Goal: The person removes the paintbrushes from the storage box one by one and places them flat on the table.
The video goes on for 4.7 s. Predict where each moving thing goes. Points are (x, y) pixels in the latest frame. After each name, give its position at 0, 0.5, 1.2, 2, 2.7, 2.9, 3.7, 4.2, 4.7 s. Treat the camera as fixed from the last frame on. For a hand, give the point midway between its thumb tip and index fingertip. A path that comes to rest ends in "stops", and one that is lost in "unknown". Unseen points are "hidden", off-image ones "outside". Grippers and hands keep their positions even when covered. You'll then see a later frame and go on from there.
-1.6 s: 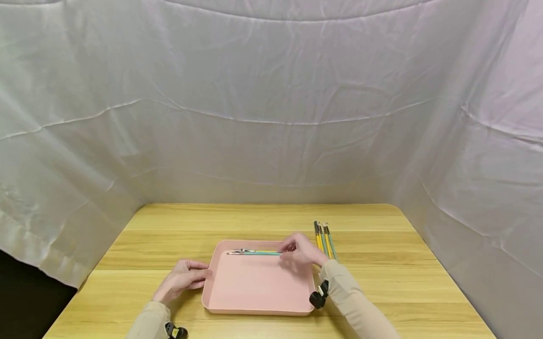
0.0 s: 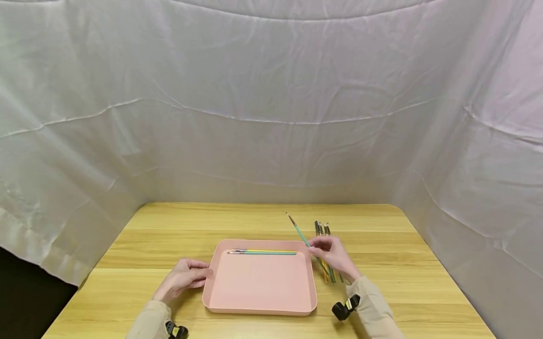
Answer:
teal paintbrush: (307, 244) (324, 244) (339, 243) (341, 252) stops
right hand: (310, 248) (325, 248) (340, 248) (342, 252) (339, 252) (340, 252) (339, 253) (341, 251) (330, 242)

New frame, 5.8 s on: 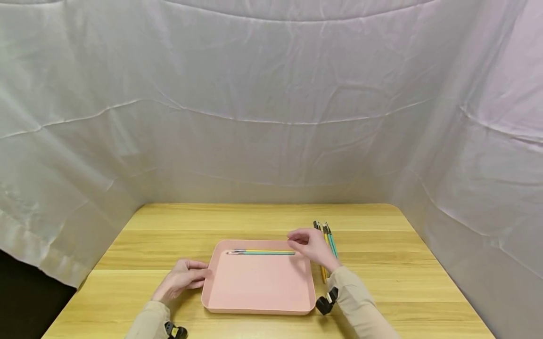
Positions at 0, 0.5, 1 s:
right hand: (289, 240) (274, 242) unknown

